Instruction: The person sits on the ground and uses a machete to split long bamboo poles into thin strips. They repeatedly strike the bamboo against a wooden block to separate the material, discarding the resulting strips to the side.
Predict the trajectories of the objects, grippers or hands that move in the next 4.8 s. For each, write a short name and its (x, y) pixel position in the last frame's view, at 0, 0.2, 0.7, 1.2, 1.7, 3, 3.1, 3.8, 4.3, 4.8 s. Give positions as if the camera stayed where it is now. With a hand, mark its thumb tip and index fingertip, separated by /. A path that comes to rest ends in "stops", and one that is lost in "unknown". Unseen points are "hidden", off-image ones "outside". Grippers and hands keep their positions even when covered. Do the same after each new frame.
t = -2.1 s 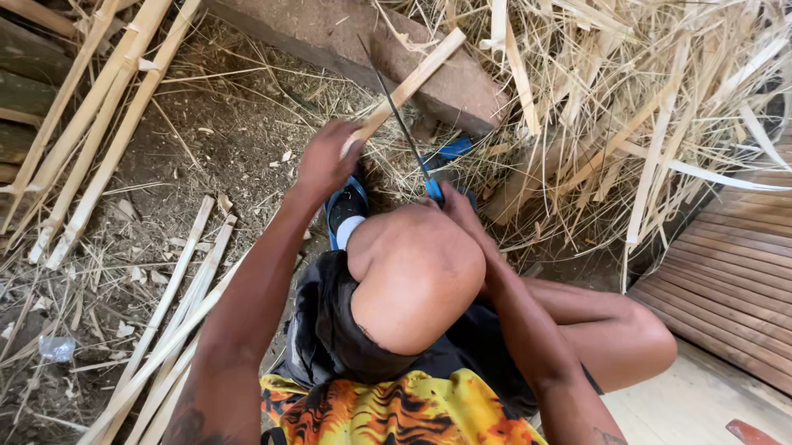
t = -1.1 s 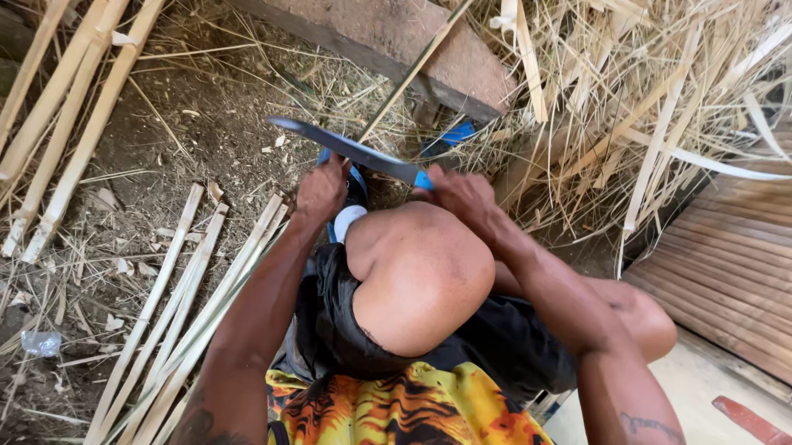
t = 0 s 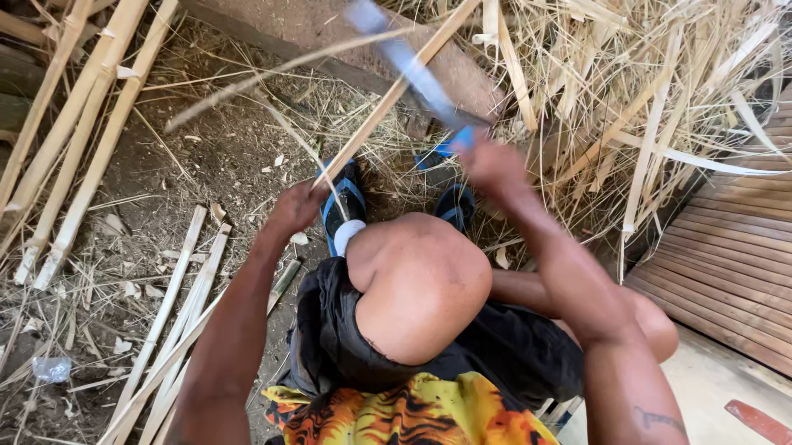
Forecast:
machete with blue handle: (418, 77) (386, 109) (449, 55) (362, 143) (492, 50) (461, 76) (401, 113) (441, 52) (447, 11) (403, 61)
long bamboo strip with green back: (303, 208) (306, 201) (287, 217) (294, 200) (278, 214) (287, 216) (290, 208) (272, 224) (236, 229) (152, 229)
left hand: (323, 185)/(320, 202) (331, 179)/(325, 196) (295, 206)/(292, 214) (319, 186)/(308, 169) (291, 208)/(286, 196) (300, 197)/(297, 195) (297, 203)/(294, 204) (318, 158)/(343, 161) (322, 144)/(302, 114) (321, 134)/(256, 110)
right hand: (462, 148)/(479, 145) (431, 164)/(452, 158) (479, 115)/(502, 113) (429, 186)/(444, 178) (495, 119)/(514, 125) (466, 142)/(484, 145) (463, 158)/(482, 160) (468, 128)/(485, 118) (469, 88)/(485, 75) (444, 136)/(446, 129)

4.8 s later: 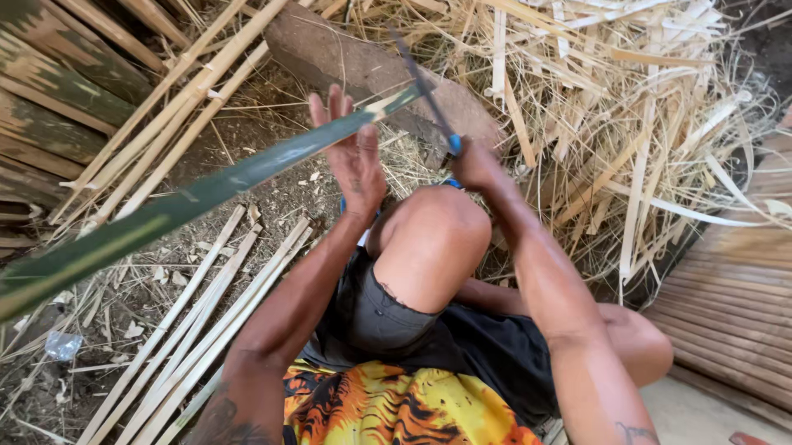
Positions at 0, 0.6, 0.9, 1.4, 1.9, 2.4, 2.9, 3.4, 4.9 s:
machete with blue handle: (428, 96) (425, 122) (480, 113) (487, 112) (404, 139) (365, 193) (357, 189) (512, 71) (393, 139)
long bamboo strip with green back: (223, 185) (295, 92) (340, 166) (338, 186) (331, 217) (326, 211) (316, 212) (305, 212) (307, 218)
left hand: (366, 128)/(320, 105) (317, 141)/(308, 125) (344, 159)/(339, 159) (352, 172)/(344, 172) (347, 201)/(352, 212) (333, 206)/(330, 216) (327, 202)/(321, 203) (318, 211)/(308, 201) (323, 216)/(315, 222)
right hand: (457, 159)/(459, 154) (441, 190)/(451, 187) (468, 180)/(479, 182) (471, 175)/(481, 177) (441, 186)/(455, 188) (438, 201)/(449, 195) (426, 204)/(435, 200) (513, 116)/(523, 133) (446, 157)/(461, 160)

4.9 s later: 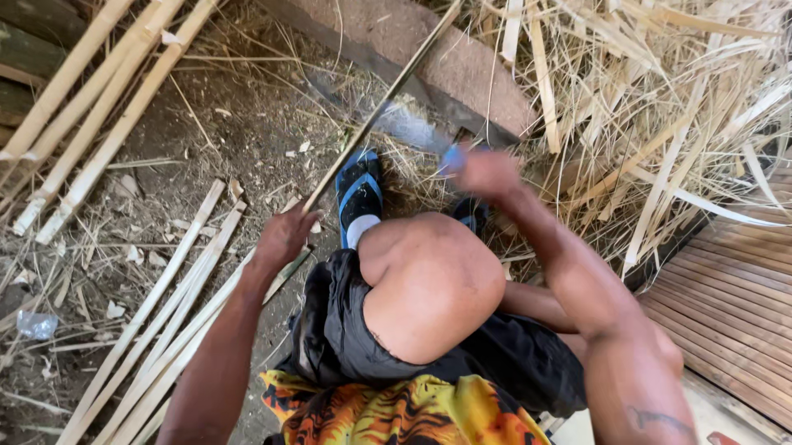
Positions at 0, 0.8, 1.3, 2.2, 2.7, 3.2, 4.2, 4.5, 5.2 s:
machete with blue handle: (398, 124) (397, 120) (444, 81) (495, 67) (450, 92) (385, 147) (465, 72) (404, 97) (431, 88)
long bamboo strip with green back: (301, 214) (310, 210) (291, 225) (282, 220) (299, 221) (297, 218) (311, 203) (299, 204) (304, 208)
left hand: (318, 213)/(310, 216) (343, 175)/(342, 168) (307, 211)/(302, 212) (299, 218)/(295, 220) (318, 194)/(319, 182) (314, 201)/(314, 190) (394, 119)/(390, 126) (339, 178)/(334, 177) (387, 135)/(387, 140)
right hand: (458, 148)/(475, 151) (461, 146)/(480, 145) (488, 151)/(505, 154) (495, 133)/(514, 147) (462, 159)/(474, 164) (447, 187)/(462, 182) (481, 133)/(493, 141) (462, 161)/(479, 162) (464, 156)/(481, 157)

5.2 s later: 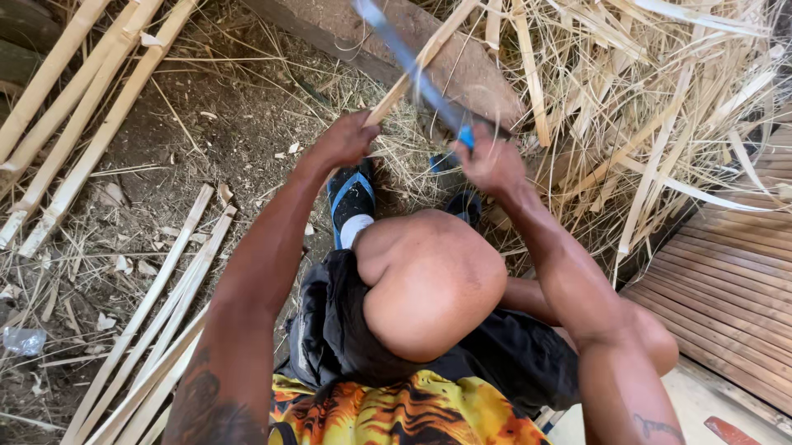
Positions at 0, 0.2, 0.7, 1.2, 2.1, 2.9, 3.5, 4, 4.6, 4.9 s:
machete with blue handle: (421, 79) (413, 89) (427, 87) (391, 122) (515, 57) (525, 61) (375, 139) (517, 64) (499, 67) (497, 72)
long bamboo strip with green back: (295, 205) (296, 209) (289, 220) (292, 218) (275, 220) (279, 227) (306, 213) (294, 220) (288, 226) (307, 218)
left hand: (377, 129)/(377, 134) (329, 178)/(328, 183) (318, 196)/(310, 196) (317, 187)/(309, 192) (293, 207)/(285, 193) (287, 215)/(286, 212) (332, 188)/(324, 177) (379, 150)/(365, 121) (321, 205)/(314, 198) (363, 160)/(365, 124)
right hand: (455, 149)/(473, 150) (469, 133)/(489, 133) (481, 141)/(492, 150) (435, 176)/(455, 171) (508, 110)/(521, 121) (518, 123)/(533, 122) (443, 175)/(461, 169) (523, 115)/(532, 130) (513, 127)/(526, 138) (506, 128)/(516, 140)

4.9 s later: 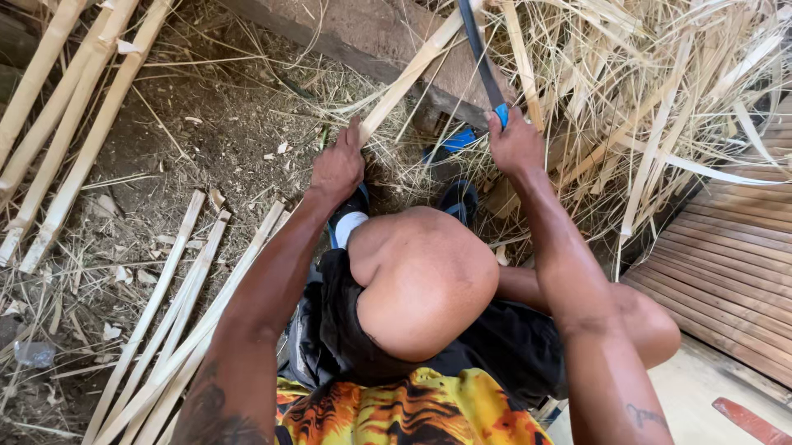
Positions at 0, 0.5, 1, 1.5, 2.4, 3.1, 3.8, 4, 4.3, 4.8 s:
machete with blue handle: (480, 56) (436, 63) (468, 61) (490, 37) (464, 43) (364, 143) (368, 122) (448, 51) (446, 56) (544, 32)
left hand: (348, 153)/(349, 116) (330, 166)/(322, 160) (323, 187)/(326, 195) (321, 182)/(311, 183) (303, 192)/(297, 190) (295, 200)/(293, 191) (343, 152)/(341, 144) (301, 211)/(296, 197) (352, 147)/(345, 142) (311, 198)/(307, 195)
right hand: (492, 114)/(503, 125) (460, 137)/(479, 143) (496, 131)/(504, 133) (503, 94)/(519, 103) (475, 109)/(494, 112) (434, 167)/(448, 163) (435, 155)/(456, 151) (476, 111)/(499, 110) (467, 128)/(487, 129) (545, 87)/(555, 100)

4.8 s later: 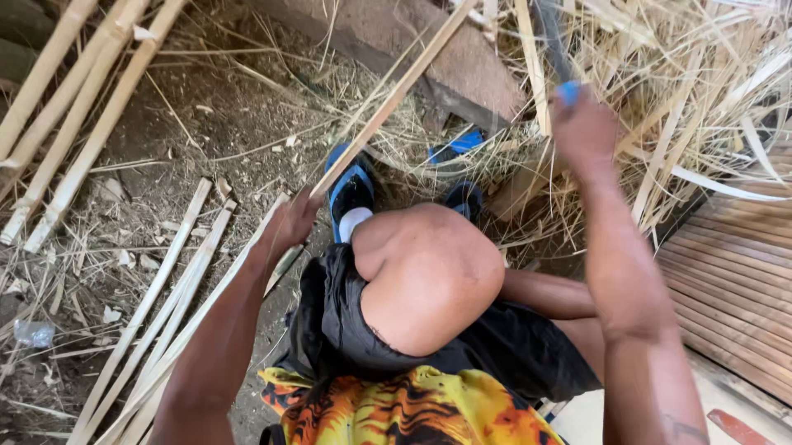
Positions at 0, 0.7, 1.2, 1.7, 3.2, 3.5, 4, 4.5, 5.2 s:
machete with blue handle: (554, 43) (509, 40) (423, 84) (534, 49) (404, 99) (482, 57) (479, 65) (422, 87) (443, 96)
long bamboo strip with green back: (299, 213) (301, 216) (302, 205) (296, 212) (318, 204) (304, 210) (308, 217) (304, 213) (314, 216)
left hand: (320, 200)/(316, 198) (320, 202)/(321, 206) (321, 185)/(315, 179) (308, 199)/(299, 199) (387, 138)/(370, 135) (333, 195)/(318, 193) (336, 192)/(329, 196) (335, 187)/(328, 204) (339, 192)/(327, 205)
right hand: (555, 97)/(564, 109) (504, 114)/(525, 128) (467, 148)/(480, 152) (534, 94)/(544, 108) (461, 159)/(477, 157) (497, 122)/(518, 125) (500, 126)/(518, 125) (469, 147)/(490, 145) (498, 145)/(515, 150)

